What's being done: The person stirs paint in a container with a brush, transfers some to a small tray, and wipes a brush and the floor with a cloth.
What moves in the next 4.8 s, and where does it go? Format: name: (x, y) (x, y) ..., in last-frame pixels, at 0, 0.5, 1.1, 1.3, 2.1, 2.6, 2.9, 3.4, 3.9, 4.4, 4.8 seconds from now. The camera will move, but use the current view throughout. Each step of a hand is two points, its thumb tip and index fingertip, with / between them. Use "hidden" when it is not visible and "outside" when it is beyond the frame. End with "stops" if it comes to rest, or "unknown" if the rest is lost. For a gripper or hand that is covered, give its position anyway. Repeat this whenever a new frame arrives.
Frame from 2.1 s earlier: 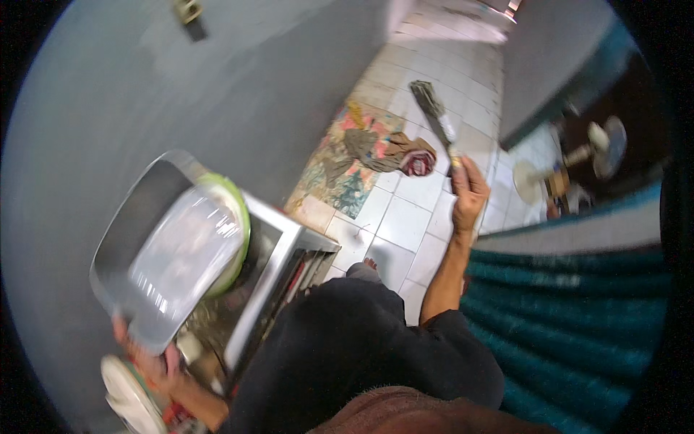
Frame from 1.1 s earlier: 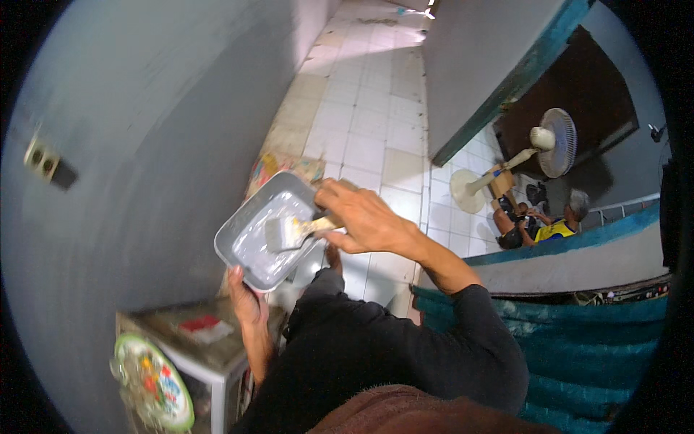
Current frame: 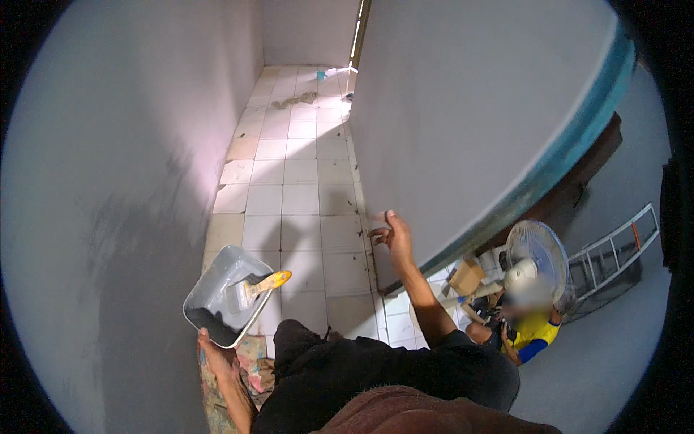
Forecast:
gray rectangular paint tray: (229, 296) (244, 185) (265, 103) (269, 87) (281, 68) (295, 61) (307, 53) (334, 47) (362, 48) (381, 54) (389, 62)
yellow-handled paintbrush: (256, 289) (263, 177) (281, 96) (286, 80) (292, 64) (305, 59) (316, 51) (339, 45) (365, 46) (381, 51) (388, 58)
left hand: (200, 329)/(210, 316) (218, 193)/(226, 193) (255, 92)/(260, 95) (264, 78)/(264, 82) (271, 57)/(271, 63) (285, 53)/(288, 56) (299, 43)/(301, 48) (328, 35)/(330, 39) (358, 36)/(361, 40) (382, 42)/(384, 48) (394, 51)/(396, 58)
right hand: (390, 212)/(377, 216) (373, 238)/(378, 240) (351, 201)/(356, 204) (336, 139)/(341, 142) (332, 148)/(334, 150) (342, 83)/(345, 87) (343, 88)/(345, 92) (332, 97)/(331, 98) (372, 63)/(373, 66) (342, 73)/(339, 74) (379, 74)/(376, 75)

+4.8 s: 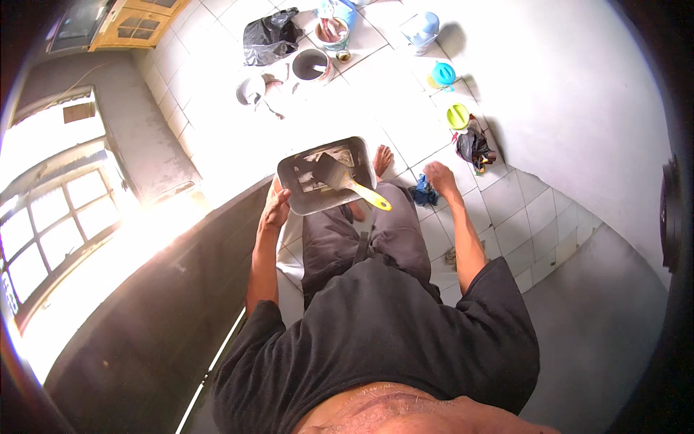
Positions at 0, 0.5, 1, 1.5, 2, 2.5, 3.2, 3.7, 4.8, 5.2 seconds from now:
gray rectangular paint tray: (326, 175) (352, 138) (353, 130) (360, 130) (362, 122) stops
yellow-handled paintbrush: (351, 184) (366, 151) (360, 142) (368, 141) (371, 133) stops
red and white paint bucket: (311, 68) (311, 68) (311, 68) (311, 68) (311, 68) (302, 74) (310, 84) (318, 91) (335, 95) (327, 97)
pale-handled stirring brush: (319, 68) (319, 68) (319, 68) (319, 68) (319, 68) (312, 75) (325, 86) (333, 86) hidden hidden
left hand: (289, 193)/(291, 165) (324, 134)/(335, 114) (326, 124)/(337, 117) (341, 120)/(347, 120) (340, 108)/(344, 109) (291, 81)/(293, 82) (295, 92)/(288, 86) (304, 91)/(297, 86) (326, 86)/(322, 78) (321, 87)/(318, 81)
right hand: (425, 168)/(428, 172) (409, 154)/(398, 153) (378, 135)/(376, 144) (380, 134)/(376, 139) (384, 125)/(388, 125) (316, 84)/(320, 76) (329, 91)/(328, 87) (335, 94)/(336, 92) (348, 98)/(350, 99) (336, 94)/(342, 91)

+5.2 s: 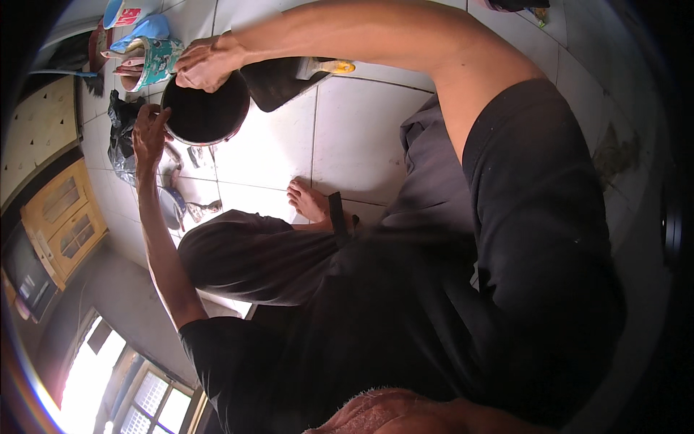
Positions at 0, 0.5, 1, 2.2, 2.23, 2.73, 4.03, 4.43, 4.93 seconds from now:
red and white paint bucket: (206, 106) (209, 100) (210, 101) (206, 102) (205, 102) (204, 100) (200, 97) (190, 93) (202, 83)
pale-handled stirring brush: hidden (212, 86) hidden (205, 85) (205, 85) (212, 84) (196, 63) (188, 49) (211, 33)
left hand: (168, 108)/(162, 107) (177, 99)/(171, 102) (179, 98)/(168, 101) (173, 107)/(164, 106) (173, 108)/(164, 108) (172, 99)/(164, 101) (172, 105)/(157, 105) (166, 100)/(144, 98) (185, 85)/(161, 78)
right hand: (201, 88)/(203, 74) (209, 78)/(210, 74) (211, 78)/(213, 73) (207, 81)/(210, 75) (208, 81)/(211, 75) (208, 79)/(213, 72) (191, 58)/(193, 60) (185, 41)/(186, 46) (212, 24)/(213, 28)

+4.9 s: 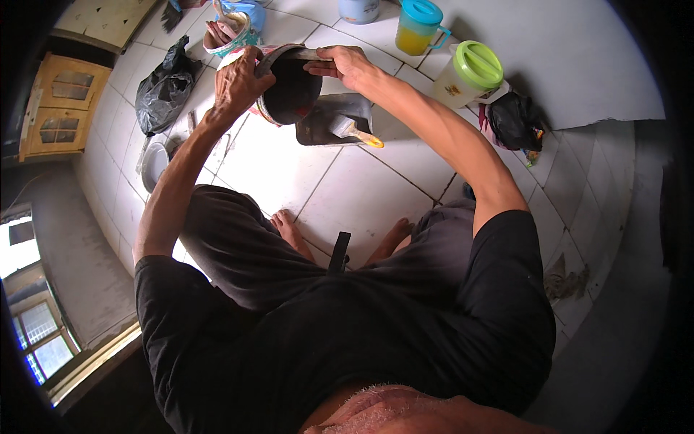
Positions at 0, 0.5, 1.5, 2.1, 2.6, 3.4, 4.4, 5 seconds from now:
red and white paint bucket: (282, 85) (283, 83) (277, 84) (274, 84) (273, 85) (285, 86) (246, 92) (246, 92)
pale-handled stirring brush: (306, 54) (314, 55) (314, 56) (313, 57) (313, 57) (299, 53) (266, 70) (261, 75)
left hand: (272, 76)/(259, 56) (280, 78)/(267, 58) (280, 81)/(266, 55) (279, 81)/(267, 56) (280, 83)/(267, 56) (261, 70)/(248, 60) (213, 89)/(214, 95) (178, 151)/(190, 161)
right hand: (318, 50)/(314, 53) (327, 53)/(323, 55) (328, 54)/(323, 56) (326, 55)/(322, 56) (326, 55)/(322, 56) (306, 46)/(304, 50) (267, 76)/(278, 54) (303, 53)/(307, 35)

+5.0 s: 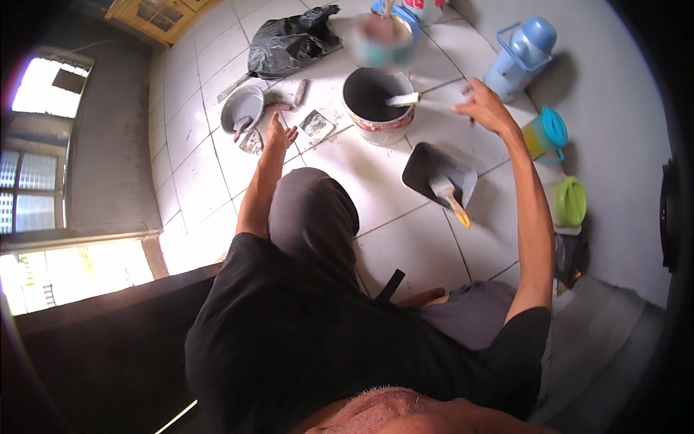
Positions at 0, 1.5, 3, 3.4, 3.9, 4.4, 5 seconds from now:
gray rectangular paint tray: (439, 177) (439, 177) (428, 190) (414, 201) stops
yellow-handled paintbrush: (450, 199) (450, 199) (434, 213) (422, 226) stops
round gray paint bowl: (242, 110) (237, 125) (325, 174) (334, 179) (329, 178) (331, 172) (282, 141)
red-handled paintbrush: (242, 127) (235, 141) (298, 181) (305, 179) (300, 180) (300, 178) (265, 164)
left hand: (275, 108)/(279, 123) (255, 140)/(244, 143) (345, 235)/(343, 229) (345, 234)/(343, 228) (343, 233)/(341, 226) (347, 238)/(345, 230) (260, 166)/(263, 164)
right hand: (456, 109)/(465, 93) (506, 152)/(511, 155) (459, 181)/(458, 179) (441, 192)/(445, 191) (444, 192)/(447, 190) (449, 194)/(446, 189) (454, 191)/(457, 186)

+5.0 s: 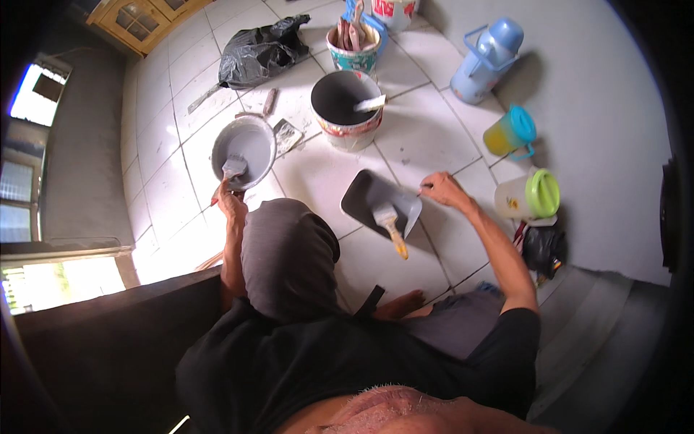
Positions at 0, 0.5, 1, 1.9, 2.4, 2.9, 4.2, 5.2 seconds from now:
round gray paint bowl: (244, 152) (226, 146) (205, 140) (206, 129) (218, 127) stops
red-handled paintbrush: (228, 177) (218, 167) (200, 157) (202, 143) (210, 143) stops
pitcher with green lid: (528, 196) (528, 196) (528, 196) (528, 196) (528, 196) (528, 196) (475, 222) (452, 210)
left hand: (223, 179)/(226, 177) (216, 165)/(220, 169) (217, 164)/(200, 165) (210, 139)/(190, 138) (226, 133)/(236, 144) (273, 137)/(279, 149) (354, 166)/(358, 177) (351, 164)/(358, 178)
right hand: (421, 191)/(423, 186) (429, 194)/(432, 191) (407, 178)/(411, 175) (415, 186)/(423, 185) (431, 177)/(438, 173) (577, 197)/(573, 205) (501, 205)/(505, 213) (459, 191)/(481, 194)

